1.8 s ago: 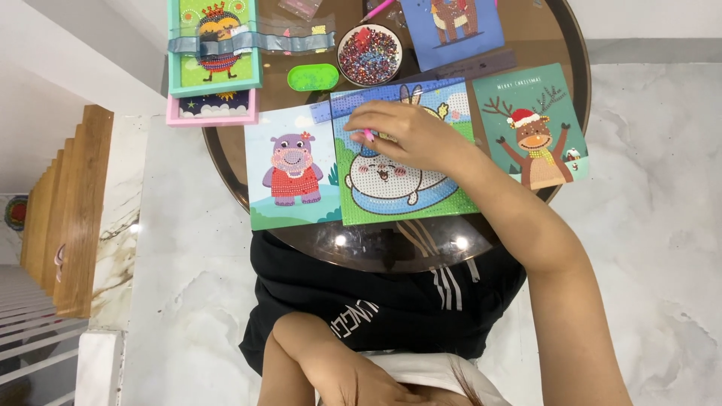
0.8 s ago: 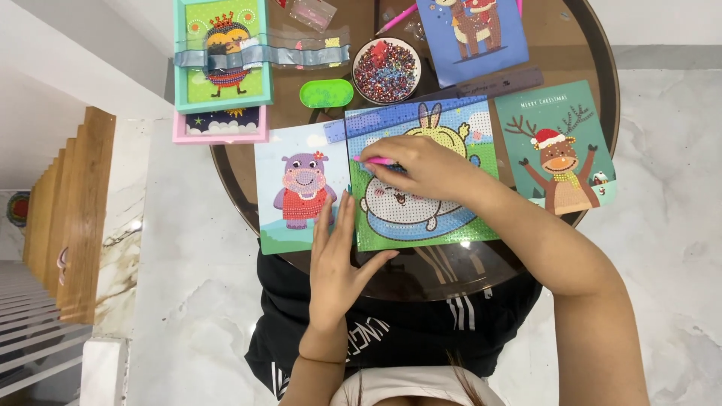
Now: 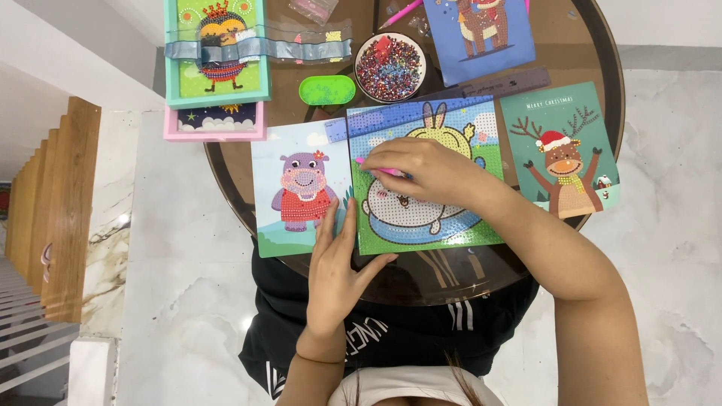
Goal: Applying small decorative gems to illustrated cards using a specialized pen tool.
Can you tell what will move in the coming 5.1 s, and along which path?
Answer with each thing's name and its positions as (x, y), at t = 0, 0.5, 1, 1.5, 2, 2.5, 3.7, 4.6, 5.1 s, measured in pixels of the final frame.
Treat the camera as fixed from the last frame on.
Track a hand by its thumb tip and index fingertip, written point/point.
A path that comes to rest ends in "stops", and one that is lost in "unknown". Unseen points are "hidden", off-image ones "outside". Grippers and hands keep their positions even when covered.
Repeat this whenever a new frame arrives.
pink gem applicator pen: (386, 170) (385, 163) (385, 169) (386, 169) (392, 154) (349, 134) (289, 50) (306, 61) (311, 63)
left hand: (395, 259)/(349, 200) (395, 258)/(350, 200) (394, 259)/(350, 201) (396, 259)/(352, 199) (354, 245)/(333, 195) (328, 128)/(336, 120) (294, 41)/(281, 27) (312, 61)/(303, 45) (316, 67)/(306, 46)
right hand: (382, 172)/(366, 167) (381, 169)/(366, 160) (383, 173)/(367, 166) (384, 174)/(368, 168) (393, 163)/(380, 154) (388, 167)/(371, 129) (388, 135)/(383, 127) stops

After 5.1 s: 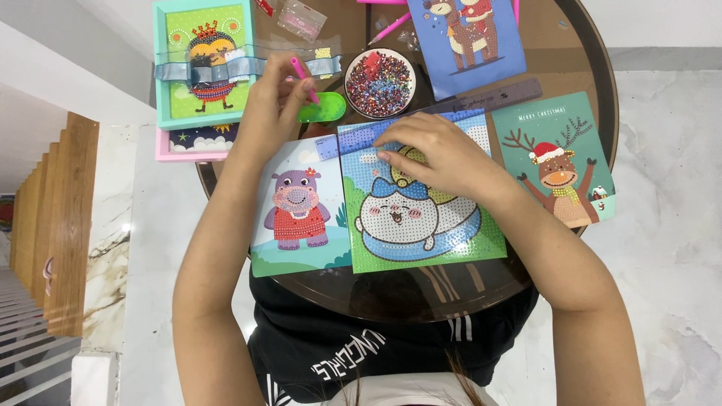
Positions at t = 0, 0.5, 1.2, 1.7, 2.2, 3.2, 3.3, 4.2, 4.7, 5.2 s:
pink gem applicator pen: (306, 81) (298, 95) (347, 148) (347, 151) (348, 153) (348, 154) (348, 154) (348, 155) (350, 158) (327, 145)
left hand: (311, 84)/(301, 65) (298, 85)/(287, 68) (346, 145)/(349, 131) (347, 148)/(350, 135) (349, 151)/(352, 137) (349, 154)/(356, 139) (349, 153)/(356, 138) (350, 155)/(355, 140) (351, 160)/(355, 149) (331, 145)/(333, 135)
right hand: (383, 156)/(382, 149) (390, 151)/(387, 141) (390, 156)/(385, 145) (390, 158)/(385, 146) (391, 161)/(384, 149) (391, 163)/(384, 151) (389, 163)/(382, 151) (390, 164)/(383, 152) (389, 165)/(383, 153) (384, 175)/(371, 166)

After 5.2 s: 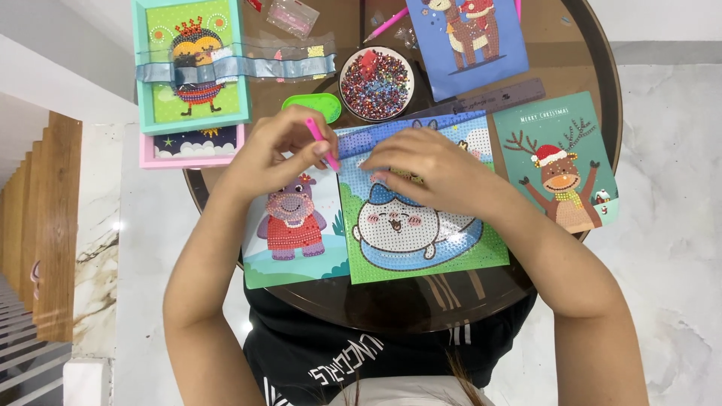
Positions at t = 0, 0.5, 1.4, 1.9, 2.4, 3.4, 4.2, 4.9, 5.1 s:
pink gem applicator pen: (323, 144) (308, 123) (323, 129) (374, 208) (390, 174) (369, 181) (371, 183) (371, 190) (371, 192)
left hand: (326, 145)/(329, 134) (320, 122)/(329, 108) (324, 134)/(333, 124) (375, 218)/(385, 201) (368, 270)/(373, 229) (357, 276)/(346, 250) stops
right hand: (383, 176)/(369, 166) (390, 194)/(361, 184) (389, 196)/(362, 188) (382, 213)/(365, 183) (380, 189)/(367, 175) (363, 190)/(355, 178) (366, 194)/(358, 180) (368, 199)/(356, 182) (367, 204)/(356, 183)

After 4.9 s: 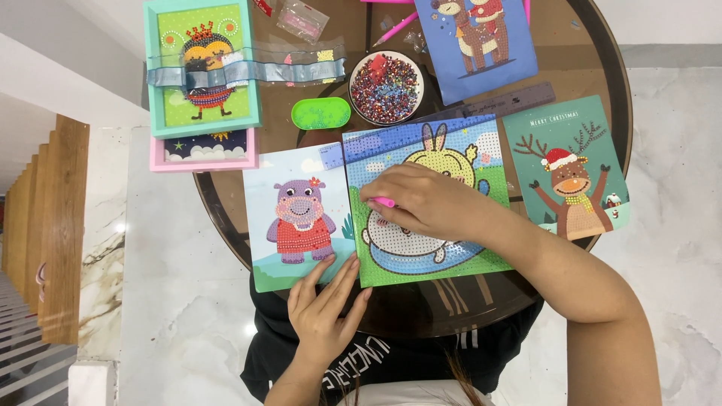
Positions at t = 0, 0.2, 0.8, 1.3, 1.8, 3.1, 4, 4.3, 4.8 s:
right hand: (379, 211)/(368, 194) (378, 215)/(367, 195) (378, 214)/(367, 196) (380, 213)/(367, 196) (380, 213)/(367, 194) (382, 213)/(370, 196) (382, 215)/(369, 198) (394, 213)/(366, 195) (380, 210)/(368, 194)

